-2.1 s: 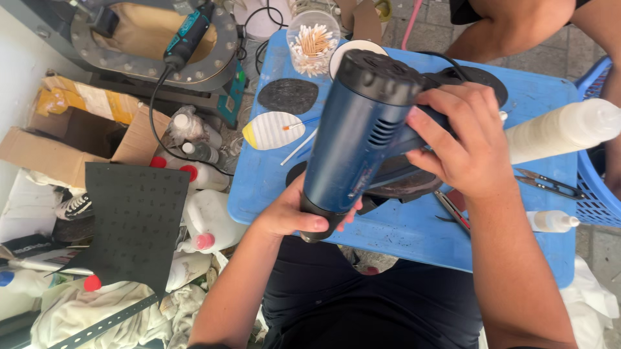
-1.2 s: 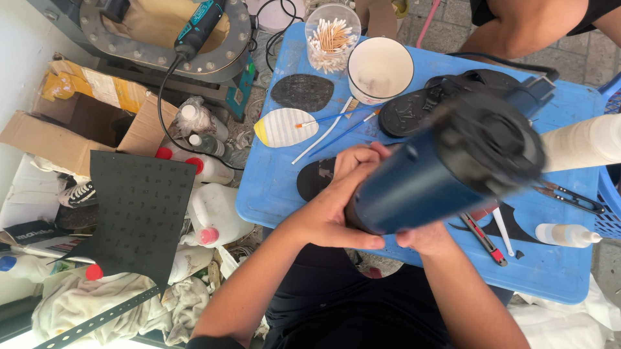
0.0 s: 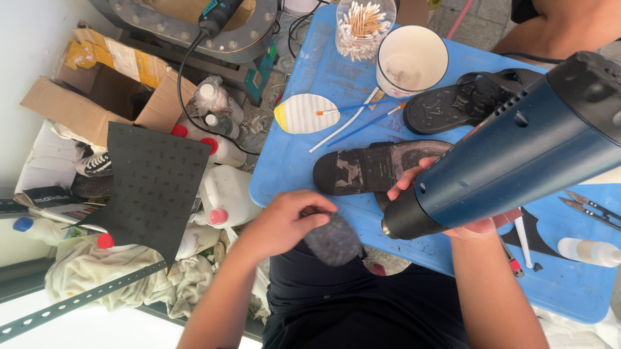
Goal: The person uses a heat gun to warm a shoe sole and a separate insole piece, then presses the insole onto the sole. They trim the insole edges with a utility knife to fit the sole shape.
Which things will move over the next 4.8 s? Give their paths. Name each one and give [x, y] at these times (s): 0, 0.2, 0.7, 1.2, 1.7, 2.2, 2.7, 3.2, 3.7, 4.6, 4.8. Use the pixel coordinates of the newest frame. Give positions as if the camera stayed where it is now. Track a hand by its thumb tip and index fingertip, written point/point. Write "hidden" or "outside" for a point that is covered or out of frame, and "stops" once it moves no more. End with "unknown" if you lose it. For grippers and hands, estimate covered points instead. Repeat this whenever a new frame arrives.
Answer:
blue heat gun: [514, 155] [512, 152] [489, 154] [522, 170] [462, 132] [416, 113] [438, 127] [419, 98] [443, 112] [427, 150] [413, 133]
dark oval insole piece: [332, 239] [341, 210] [332, 201] stops
black sandal with worn sole: [390, 167] [390, 167] [388, 163] [347, 144] [275, 113] [296, 112] [306, 121] [312, 116] [312, 116] [307, 114] [304, 109]
left hand: [327, 217]/[332, 206] [330, 195]/[332, 185] [349, 189]/[347, 124] [301, 172]/[283, 96] [232, 131]/[192, 82] [254, 120]/[218, 102] [287, 132]/[263, 105] [381, 189]/[355, 124] [340, 182]/[338, 110] [317, 149]/[294, 81] [320, 145]/[296, 81]
right hand: [482, 203]/[423, 162] [473, 187]/[419, 152] [442, 207]/[398, 159] [495, 263]/[423, 179] [416, 209]/[385, 135] [396, 189]/[360, 140] [400, 199]/[367, 134] [449, 125]/[401, 139] [444, 129]/[435, 156] [412, 142]/[394, 136] [414, 135]/[399, 144]

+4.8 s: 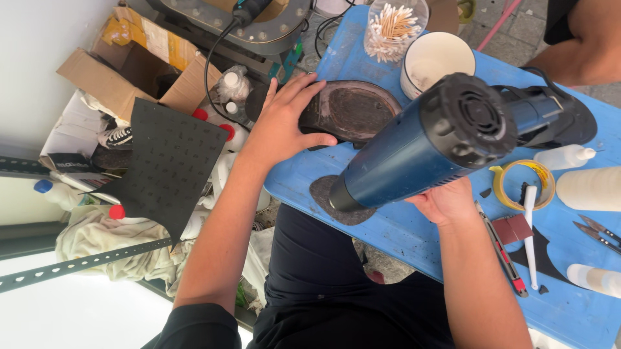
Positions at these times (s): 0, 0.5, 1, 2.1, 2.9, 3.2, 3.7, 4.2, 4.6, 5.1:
blue heat gun: [432, 145] [428, 149] [437, 161] [441, 144] [468, 160] [454, 162] [445, 166] [432, 171] [407, 167] [426, 178]
left hand: [338, 146]/[322, 81] [309, 158]/[315, 158] [291, 140]/[296, 142] [341, 226]/[334, 171] [328, 225]/[332, 184] [325, 225]/[331, 188] [264, 118]/[237, 112] [277, 127]/[266, 119] [296, 132]/[297, 134] [321, 240]/[330, 179]
right hand: [433, 147]/[416, 154] [439, 147]/[422, 147] [414, 156]/[407, 151] [450, 147]/[441, 163] [464, 146]/[449, 139] [456, 151]/[443, 145] [438, 159]/[433, 153] [436, 158]/[431, 149] [418, 159]/[413, 156] [438, 151]/[431, 143]

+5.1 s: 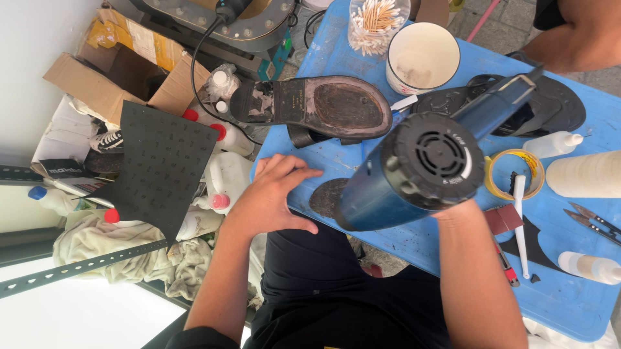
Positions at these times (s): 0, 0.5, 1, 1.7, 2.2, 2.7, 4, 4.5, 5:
blue heat gun: [417, 170] [455, 162] [457, 167] [397, 169] [434, 143] [389, 159] [376, 184] [400, 168] [445, 161]
left hand: [314, 237]/[321, 176] [349, 237]/[348, 178] [333, 227]/[337, 176] [283, 168]/[295, 157] [300, 175]/[308, 167] [296, 166]/[304, 159] [300, 164]/[302, 158] [320, 187]/[320, 179] [332, 206]/[334, 192]
right hand: [429, 142]/[422, 134] [464, 133]/[456, 123] [470, 132]/[461, 120] [396, 161]/[391, 150] [447, 144]/[444, 141] [395, 150]/[389, 142] [382, 162]/[376, 151] [428, 158]/[425, 147] [451, 153]/[451, 140]

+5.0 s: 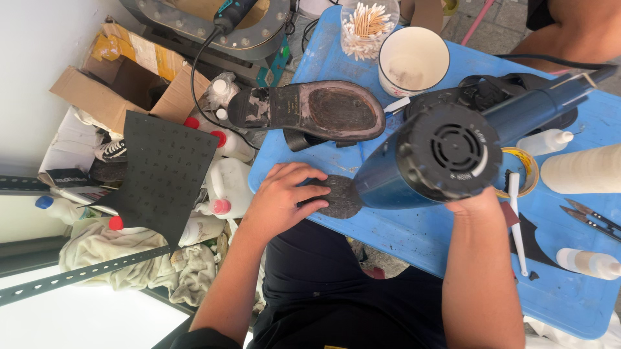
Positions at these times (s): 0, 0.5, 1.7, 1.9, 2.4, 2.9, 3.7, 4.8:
blue heat gun: [437, 160] [440, 158] [471, 136] [454, 135] [388, 162] [410, 156] [441, 33] [391, 47]
left hand: [325, 207]/[327, 193] [326, 213]/[331, 199] [371, 257]/[350, 194] [356, 253]/[342, 198] [264, 179]/[267, 178] [332, 212]/[323, 176] [263, 145]/[238, 122] [376, 115]/[335, 45]
right hand: [442, 151]/[442, 139] [450, 144]/[449, 135] [472, 121]/[449, 126] [452, 125]/[432, 130] [389, 157]/[380, 149] [425, 153]/[423, 144] [463, 57]/[449, 102] [430, 70]/[413, 79]

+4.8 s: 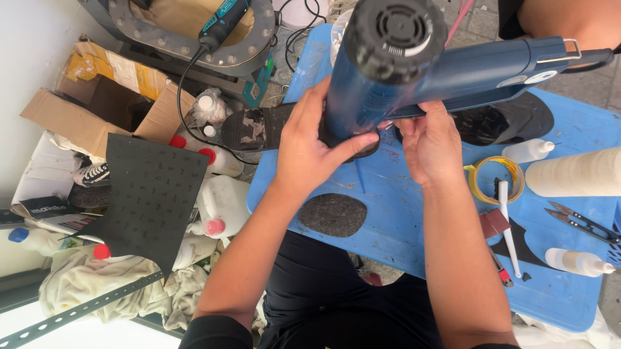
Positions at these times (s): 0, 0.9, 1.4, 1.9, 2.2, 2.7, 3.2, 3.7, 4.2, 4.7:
blue heat gun: [388, 73] [390, 22] [408, 21] [380, 48] [398, 45] [390, 56] [376, 75] [393, 41] [368, 47] [397, 20]
left hand: [377, 138]/[335, 73] [374, 93]/[345, 30] [262, 110]/[275, 96] [256, 132]/[258, 126] [258, 135]/[263, 131] [260, 139]/[263, 134] [263, 137]/[265, 134] [263, 140]/[271, 130] [265, 139]/[272, 130] [277, 142]/[285, 131]
right hand: [424, 92]/[408, 100] [397, 89]/[388, 76] [405, 78]/[404, 69] [388, 97]/[386, 87] [397, 88]/[399, 79] [387, 91]/[392, 79] [391, 112]/[392, 108] [400, 79]/[402, 68] [379, 89]/[369, 79] [396, 74]/[397, 66]

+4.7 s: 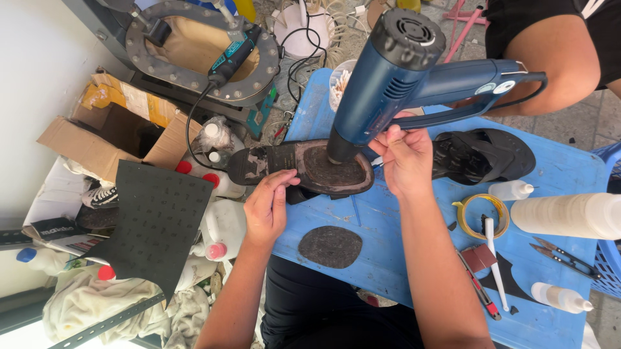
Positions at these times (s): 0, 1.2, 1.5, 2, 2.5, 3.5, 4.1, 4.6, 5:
blue heat gun: [393, 82] [412, 104] [399, 87] [363, 93] [401, 114] [365, 85] [368, 124] [399, 115] [395, 100]
left hand: [282, 183]/[290, 173] [276, 179]/[283, 171] [277, 180]/[284, 172] [277, 179]/[283, 171] [323, 197]/[322, 171] [298, 191]/[296, 183] [300, 180]/[301, 171] [335, 201]/[330, 158] [338, 204]/[325, 157]
right hand: [392, 127]/[392, 120] [418, 144]/[413, 132] [402, 127]/[401, 114] [368, 132]/[369, 125] [410, 150]/[410, 143] [371, 124]/[368, 115] [384, 153]/[381, 139] [414, 144]/[414, 131] [404, 134]/[410, 124]

